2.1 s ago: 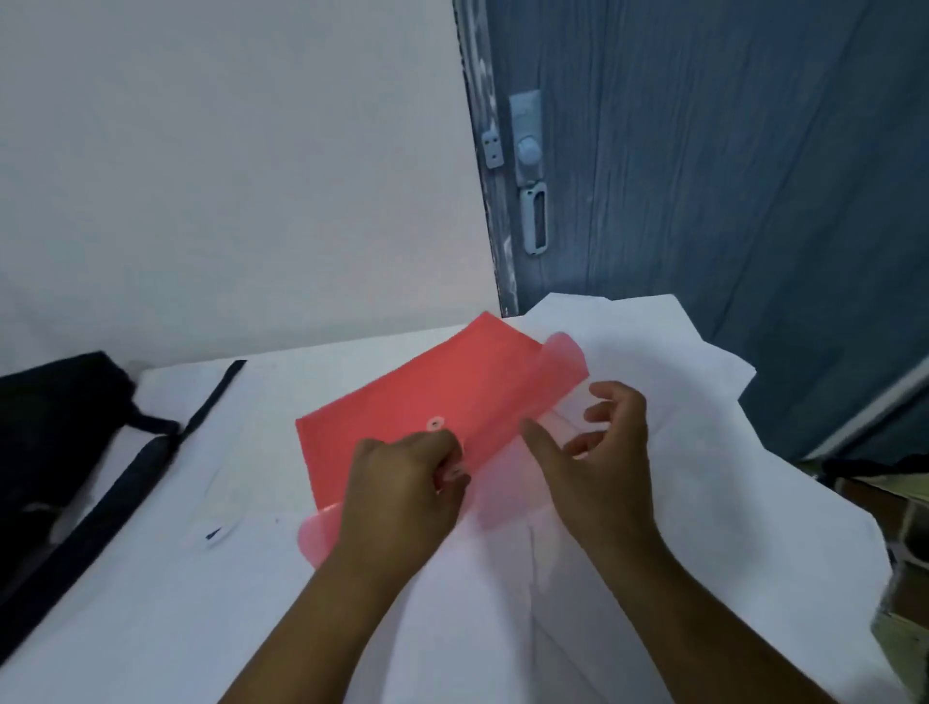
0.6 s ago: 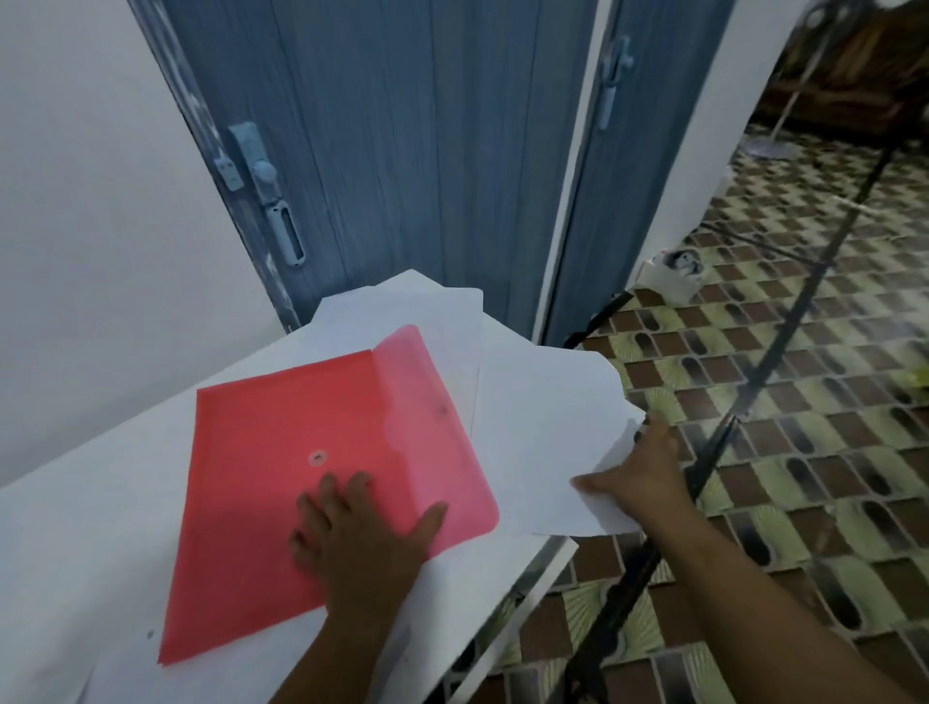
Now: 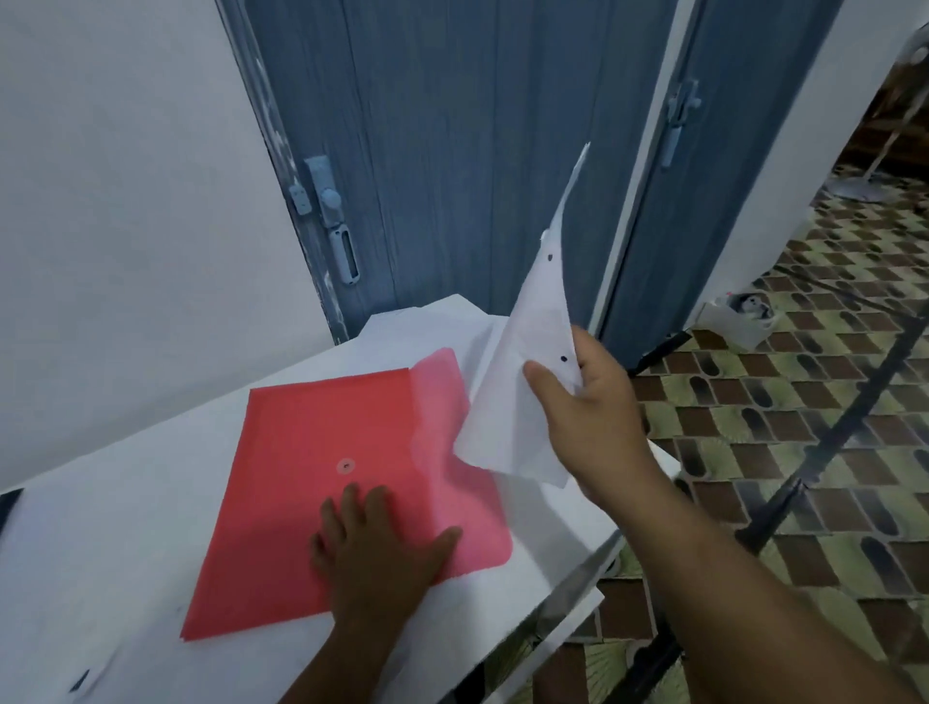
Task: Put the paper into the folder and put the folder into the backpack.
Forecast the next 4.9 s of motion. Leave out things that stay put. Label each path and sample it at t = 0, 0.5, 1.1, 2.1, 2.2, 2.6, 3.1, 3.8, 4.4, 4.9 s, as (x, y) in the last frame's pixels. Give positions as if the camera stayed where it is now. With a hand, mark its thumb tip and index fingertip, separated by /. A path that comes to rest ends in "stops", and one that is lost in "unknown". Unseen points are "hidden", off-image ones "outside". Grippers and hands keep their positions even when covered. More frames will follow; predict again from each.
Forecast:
red plastic envelope folder: (348, 486) (330, 490) (335, 481) (340, 478) (339, 478) (342, 481) (345, 480) (360, 475) stops
white paper sheet: (525, 363) (474, 414) (478, 437) (449, 457) (440, 453) (420, 459) (400, 470) (373, 479) (362, 477) (353, 480)
left hand: (457, 530)/(388, 492) (408, 518)/(385, 505) (364, 512)/(373, 517) (384, 512)/(386, 511) (386, 511)/(387, 510) (387, 510)/(389, 509) stops
right hand: (532, 358)/(528, 337) (511, 445)/(507, 425) (519, 455)/(510, 432) (486, 468)/(482, 437) (477, 460)/(481, 421) (452, 480)/(468, 392) (419, 500)/(415, 471) (435, 503)/(416, 481) (437, 516)/(409, 488) (433, 517)/(409, 486)

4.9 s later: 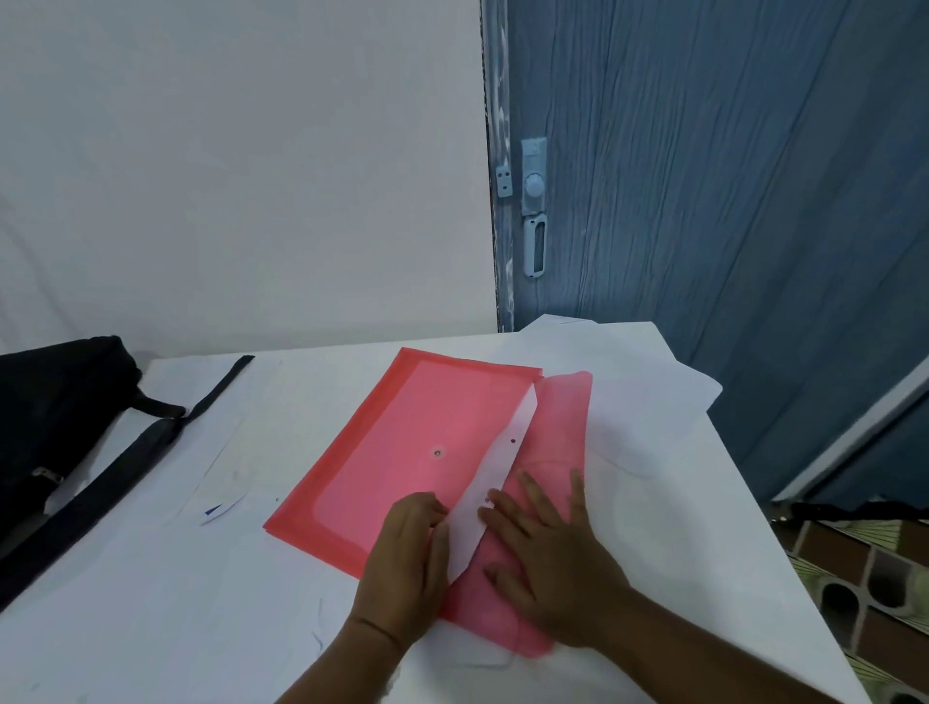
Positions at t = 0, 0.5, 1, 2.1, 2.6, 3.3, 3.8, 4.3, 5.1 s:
red plastic envelope folder: (436, 473) (436, 473) (437, 473) (415, 468) (414, 471) (413, 472) (364, 467) (357, 475) (383, 469)
white paper sheet: (447, 470) (441, 470) (436, 468) (381, 459) (381, 459) (381, 459) (381, 459) (381, 459) hidden
white paper sheet: (631, 389) (631, 389) (631, 389) (626, 464) (633, 479) (652, 377) (518, 390) (509, 392) (550, 458)
left hand: (443, 521)/(448, 520) (445, 521)/(449, 521) (448, 523)/(448, 527) (485, 542)/(442, 513) (488, 541)/(443, 506) (488, 543)/(448, 511) (452, 567)/(444, 507) (482, 544)/(446, 517) (399, 504)/(414, 513)
right hand: (486, 560)/(484, 511) (485, 567)/(478, 519) (485, 567)/(484, 510) (633, 508)/(708, 444) (684, 533)/(711, 518) (679, 376)/(675, 356) (548, 465)/(547, 443) (538, 464)/(553, 434) (603, 512)/(609, 472)

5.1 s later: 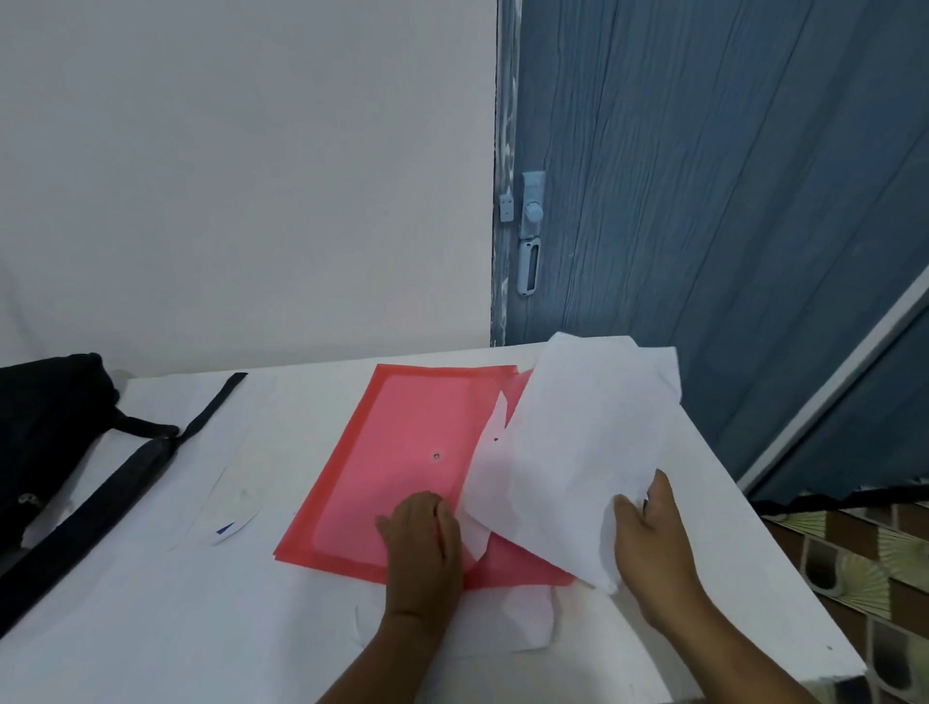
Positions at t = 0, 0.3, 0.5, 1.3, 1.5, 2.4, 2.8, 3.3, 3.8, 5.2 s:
red plastic envelope folder: (414, 473) (414, 472) (413, 474) (416, 471) (414, 473) (431, 471) (437, 472) (435, 472) (426, 476) (436, 471)
white paper sheet: (573, 453) (553, 473) (553, 474) (540, 479) (518, 481) (515, 452) (505, 454) (459, 471) (421, 480) (414, 464)
left hand: (434, 505)/(445, 515) (439, 508)/(449, 520) (441, 510)/(452, 521) (448, 511)/(456, 523) (448, 511)/(457, 525) (488, 503)/(487, 523) (340, 474)/(337, 471) (342, 508)/(300, 522) (311, 520)/(309, 514) (359, 511)/(332, 497)
right hand: (622, 499)/(623, 464) (608, 510)/(590, 476) (616, 503)/(595, 476) (595, 490)/(591, 458) (559, 503)/(568, 454) (464, 530)/(454, 465) (471, 517)/(464, 443) (454, 500)/(439, 450) (468, 505)/(446, 455) (464, 465)/(481, 457)

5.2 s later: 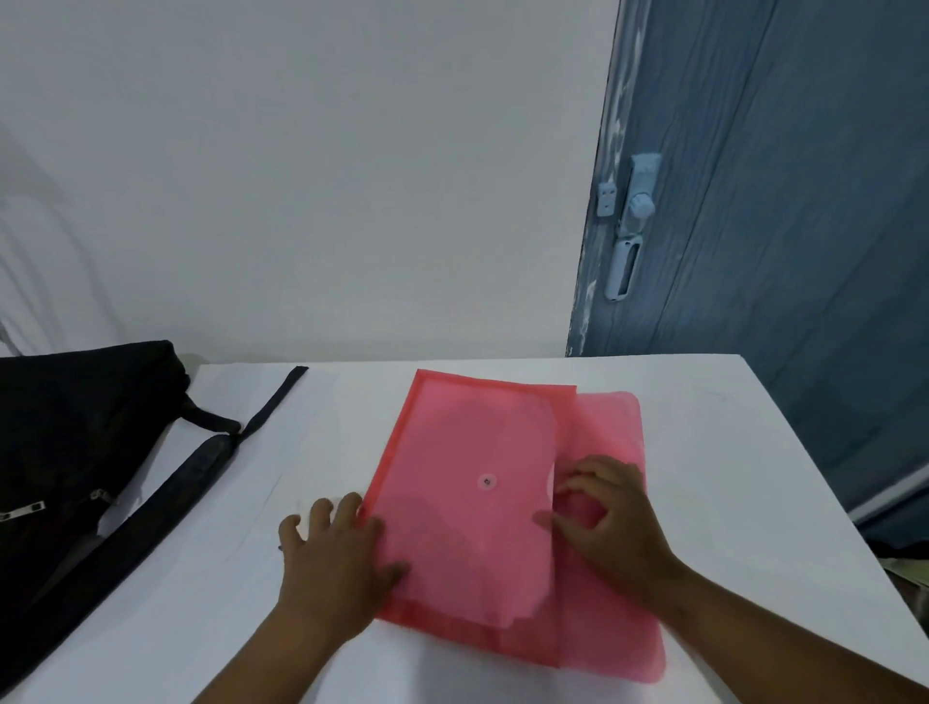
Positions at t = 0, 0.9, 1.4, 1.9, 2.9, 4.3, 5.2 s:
red plastic envelope folder: (501, 511) (349, 450) (366, 462) (423, 482) (410, 469) (484, 475) (513, 490)
white paper sheet: hidden (521, 557) (605, 494) (668, 304) (583, 469) (562, 485) (520, 482)
left hand: (414, 549)/(386, 522) (300, 484)/(308, 453) (402, 483)/(408, 444) (513, 549)/(502, 516) (442, 501)/(436, 489) (525, 512)/(513, 491) (386, 515)/(361, 502)
right hand: (535, 513)/(554, 498) (540, 529)/(597, 459) (646, 444)/(660, 407) (705, 357)/(702, 349) (640, 487)/(659, 459) (533, 515)/(549, 486) (533, 529)/(537, 470)

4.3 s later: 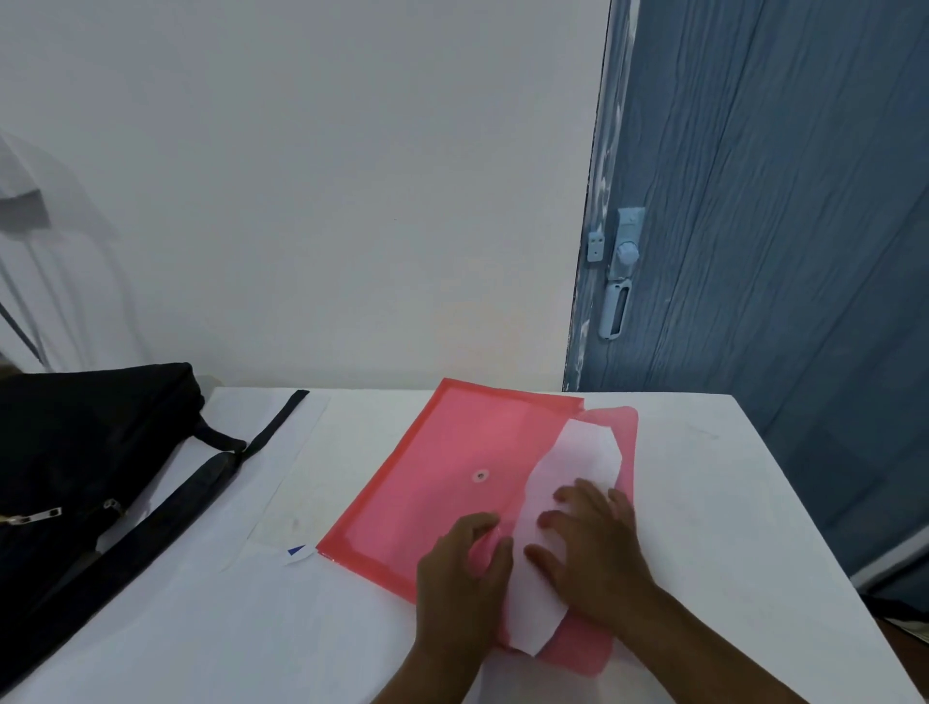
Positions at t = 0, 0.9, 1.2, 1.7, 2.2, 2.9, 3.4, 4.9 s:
red plastic envelope folder: (472, 501) (502, 517) (503, 516) (501, 519) (502, 520) (503, 518) (503, 518) (459, 506)
white paper sheet: (549, 515) (509, 511) (493, 506) (487, 506) (485, 508) (481, 504) (480, 503) hidden
left hand: (510, 538)/(499, 518) (377, 537)/(355, 525) (387, 549)/(361, 525) (387, 548)/(363, 526) (386, 546)/(362, 525) (387, 546)/(362, 525) (386, 546)/(361, 525) (298, 563)/(300, 527)
right hand: (519, 543)/(537, 516) (518, 558)/(526, 500) (520, 545)/(520, 502) (519, 562)/(515, 506) (515, 564)/(518, 508) (510, 559)/(522, 495) (514, 593)/(511, 507) (437, 586)/(444, 544)

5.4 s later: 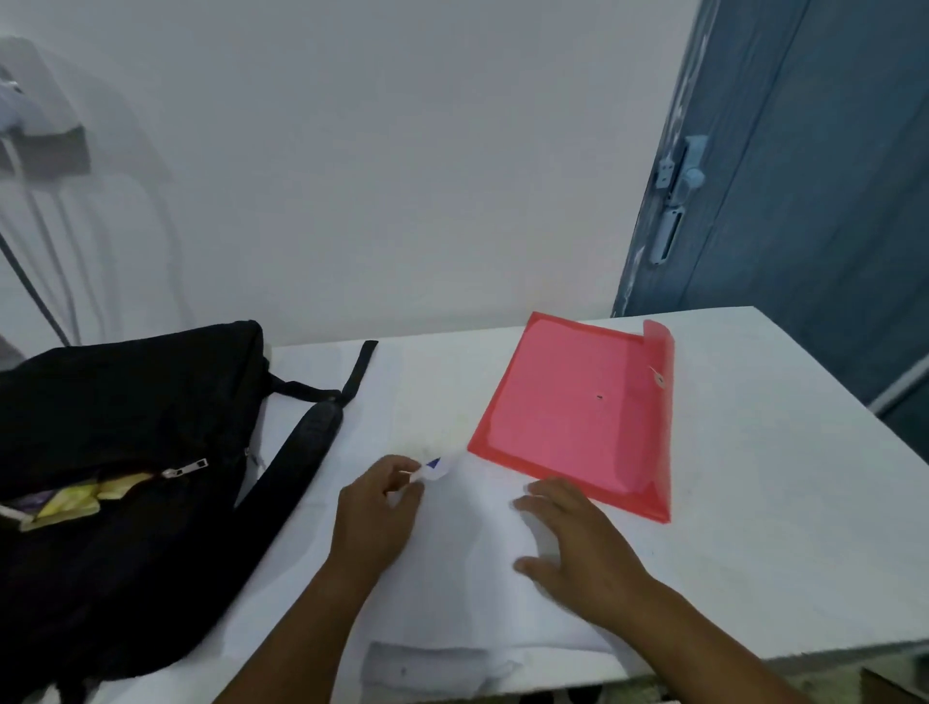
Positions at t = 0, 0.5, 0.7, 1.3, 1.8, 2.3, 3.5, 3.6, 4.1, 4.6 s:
red plastic envelope folder: (584, 409) (584, 409) (584, 409) (584, 409) (615, 400) (641, 402) (623, 388) (619, 382) (652, 392) (632, 392)
white paper sheet with blue corner: (472, 559) (403, 520) (417, 487) (687, 392) (741, 417) (732, 415) (658, 405) (661, 425) (701, 442) (692, 448)
left hand: (421, 482)/(421, 475) (340, 421)/(354, 396) (345, 392)/(324, 329) (583, 438)/(577, 421) (706, 469)/(639, 430) (675, 457)/(670, 439) (728, 459)/(696, 404) (713, 449)/(683, 398) (703, 439)/(656, 418) (682, 465)/(657, 423)
right hand: (510, 557)/(510, 493) (462, 481)/(472, 413) (489, 436)/(502, 457) (770, 426)/(767, 410) (844, 446)/(851, 436) (762, 464)/(832, 383) (743, 413)/(753, 367) (764, 426)/(776, 376) (792, 421)/(806, 372) (782, 430)/(793, 378)

